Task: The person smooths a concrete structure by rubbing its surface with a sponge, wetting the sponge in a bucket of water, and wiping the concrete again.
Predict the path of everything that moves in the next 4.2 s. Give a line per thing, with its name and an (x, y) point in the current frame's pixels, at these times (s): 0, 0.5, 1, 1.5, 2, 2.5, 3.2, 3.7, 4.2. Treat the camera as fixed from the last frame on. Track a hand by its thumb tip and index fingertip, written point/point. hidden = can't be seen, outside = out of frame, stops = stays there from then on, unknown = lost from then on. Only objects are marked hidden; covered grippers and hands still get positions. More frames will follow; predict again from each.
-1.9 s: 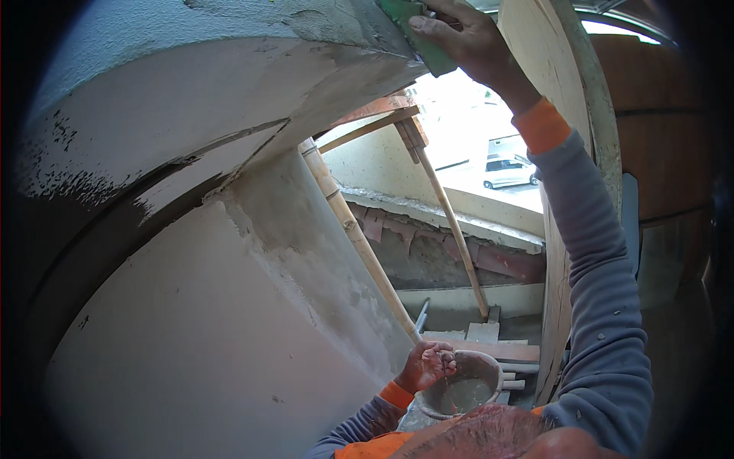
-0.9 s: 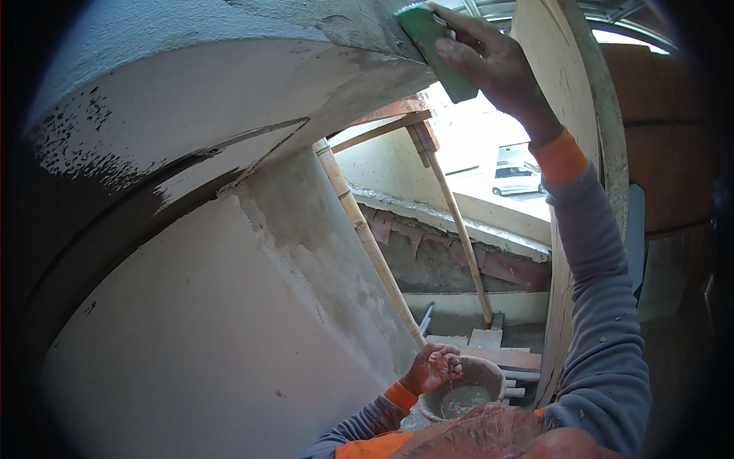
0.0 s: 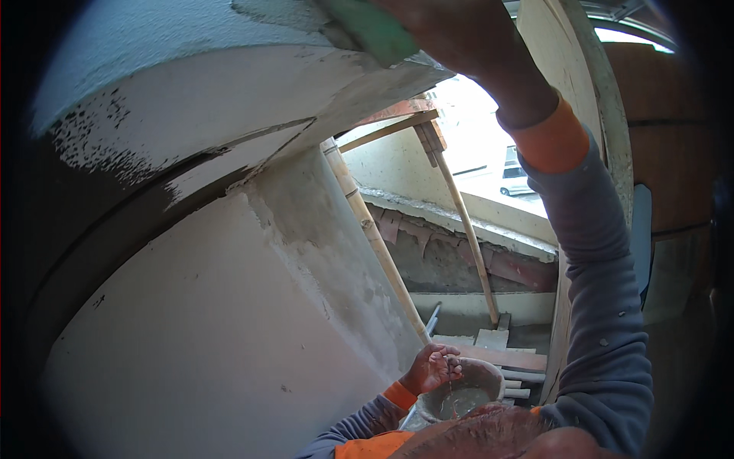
green sponge: (369, 25) (410, 34) (485, 103) (272, 185) (444, 252) (361, 94) (400, 134) (446, 283) (443, 340)
left hand: (438, 345)/(458, 352) (434, 344)/(455, 351) (433, 342)/(453, 349) (435, 343)/(455, 348) (441, 343)/(461, 349) (444, 346)/(464, 350) (443, 344)/(463, 347) (436, 347)/(461, 333) (430, 338)/(458, 333)
right hand: outside outside (501, 97)/(522, 68) (309, 185)/(318, 140) (443, 252)/(458, 210) (400, 113)/(375, 90) (424, 154)/(408, 111) (453, 275)/(440, 261) (457, 332)/(437, 309)

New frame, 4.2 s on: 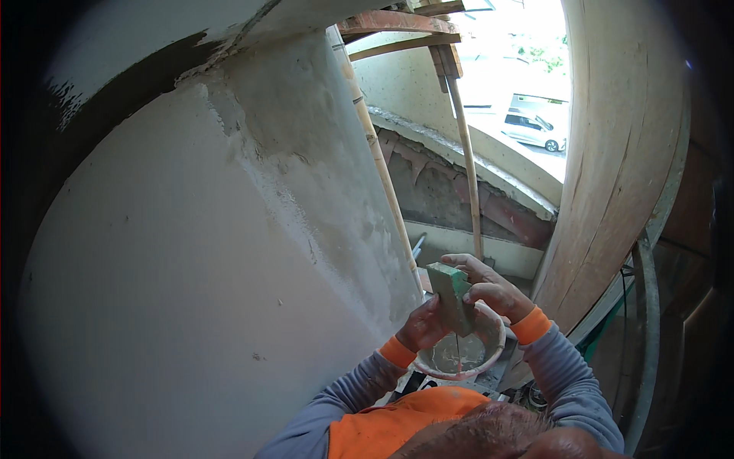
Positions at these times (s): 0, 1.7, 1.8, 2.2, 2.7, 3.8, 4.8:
green sponge: (451, 298) hidden hidden (446, 347) (453, 328) (448, 321) (372, 13)
cement-stained bucket with wire handle: (459, 343) (458, 338) (459, 337) (463, 329) (461, 325) (461, 322) (431, 354)
left hand: (434, 293)/(466, 290) (432, 301)/(458, 310) (434, 301)/(458, 310) (425, 295)/(447, 310) (419, 295)/(443, 308) (414, 284)/(424, 300) (420, 289)/(433, 300)
right hand: (472, 295)/(448, 260) (449, 357)/(450, 350) (448, 354)/(449, 348) (454, 363)/(454, 355) (455, 320)/(452, 321) (458, 309)/(448, 311) (350, 38)/(421, 9)

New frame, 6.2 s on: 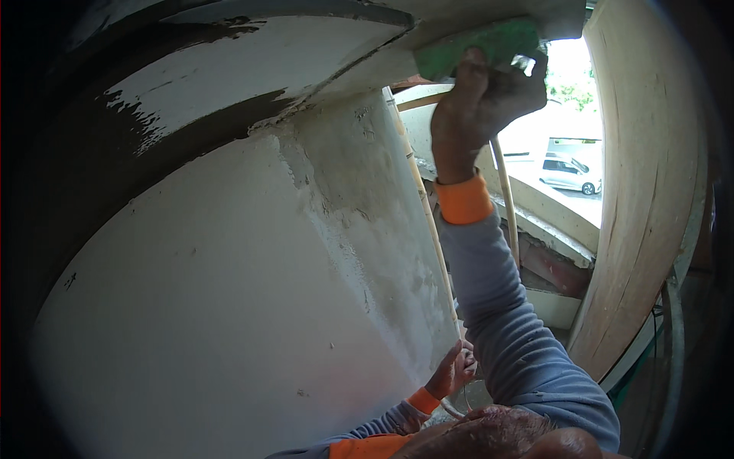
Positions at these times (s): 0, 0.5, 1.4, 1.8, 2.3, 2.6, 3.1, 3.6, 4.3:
green sponge: (477, 48) (445, 65) (452, 66) (404, 76) (450, 98) (418, 102) (481, 75) (513, 68) (519, 33)
cement-stained bucket with wire handle: (463, 396) (461, 393) (466, 388) (470, 390) (473, 391) (470, 394) (472, 394) (479, 388) (476, 386)
left hand: (458, 339)/(469, 350) (454, 340)/(468, 347) (455, 337)/(468, 345) (457, 336)/(470, 345) (455, 336)/(468, 344) (457, 341)/(470, 349) (459, 339)/(474, 348) (461, 343)/(477, 350) (471, 343)/(485, 350)
right hand: (459, 54)/(512, 52) (444, 73)/(473, 68) (455, 68)/(484, 66) (405, 76)/(462, 62) (454, 94)/(481, 90) (439, 88)/(465, 85) (473, 75)/(502, 71) (504, 78)/(563, 66) (484, 51)/(560, 39)

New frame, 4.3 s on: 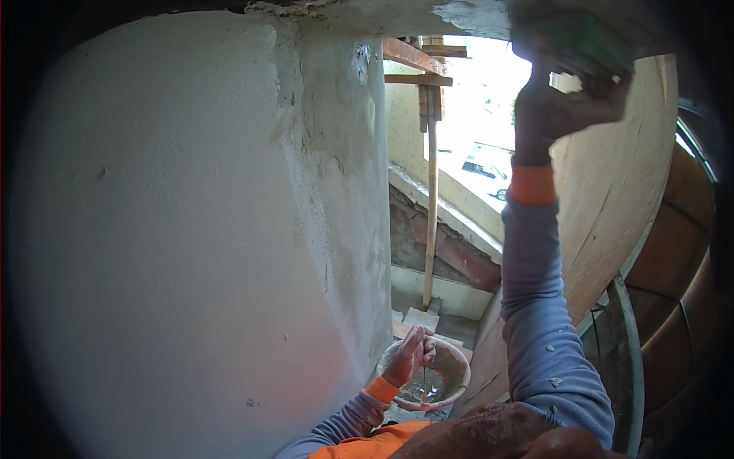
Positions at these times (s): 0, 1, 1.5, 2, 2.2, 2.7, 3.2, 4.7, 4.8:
green sponge: (571, 44) (490, 348) (484, 362) (481, 361) (496, 355) (532, 357) (517, 357) (424, 382) (428, 375)
cement-stained bucket with wire handle: (424, 373) (417, 376) (433, 363) (443, 363) (446, 357) (466, 353) (445, 364) stops
left hand: (416, 328)/(430, 335) (437, 342)/(437, 342) (437, 343)/(439, 340) (430, 343)/(428, 335) (420, 336)/(412, 322) (423, 355)/(428, 357) (414, 363)/(411, 357) (402, 356)/(402, 351) (404, 357)/(404, 352)
right hand: (527, 41)/(605, 66) (498, 339)/(489, 340) (488, 356)/(479, 357) (494, 355)/(477, 351) (511, 350)/(493, 346) (550, 351)/(533, 343) (530, 350)/(517, 348) (429, 370)/(419, 368) (430, 371)/(422, 371)

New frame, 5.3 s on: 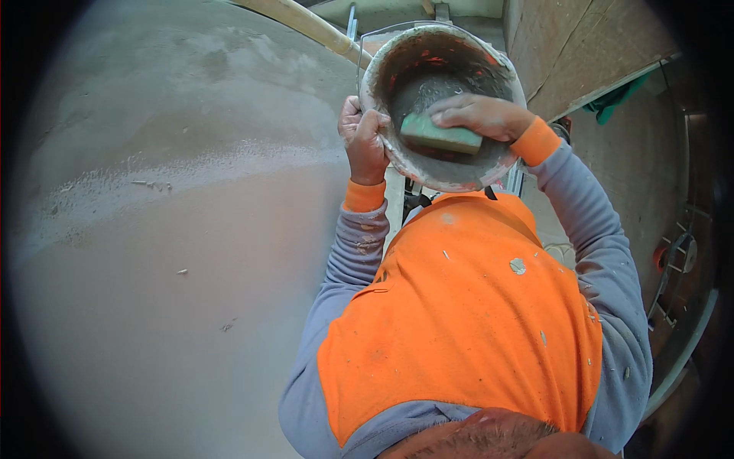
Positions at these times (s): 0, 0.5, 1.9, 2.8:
green sponge: (440, 134) (428, 35) hidden hidden
cement-stained bucket with wire handle: (443, 107) (429, 100) (404, 126) (406, 135)
left hand: (379, 114)/(373, 112) (368, 128)/(369, 126) (365, 121)/(359, 118) (366, 124)/(360, 121)
right hand: (437, 121)/(425, 119) (474, 14)/outside unknown

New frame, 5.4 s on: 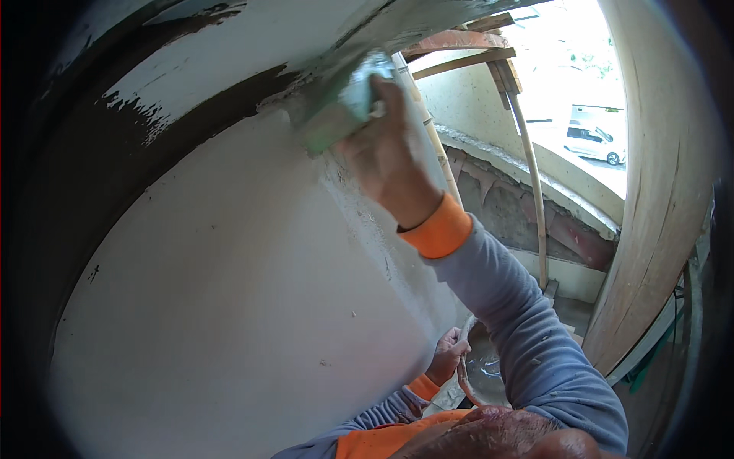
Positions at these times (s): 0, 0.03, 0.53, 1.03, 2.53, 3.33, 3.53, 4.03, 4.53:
green sponge: (342, 106) (362, 95) (420, 56) (350, 97) (371, 97) (498, 75) (450, 35) (389, 48) (430, 67)
right hand: (399, 70)/(380, 71) (399, 76)/(380, 77) (452, 44)/(430, 44) (402, 74)/(379, 72) (412, 79)/(371, 70) (520, 92)/(537, 67) (448, 39)/(504, 21) (386, 65)/(443, 28) (426, 75)/(474, 35)

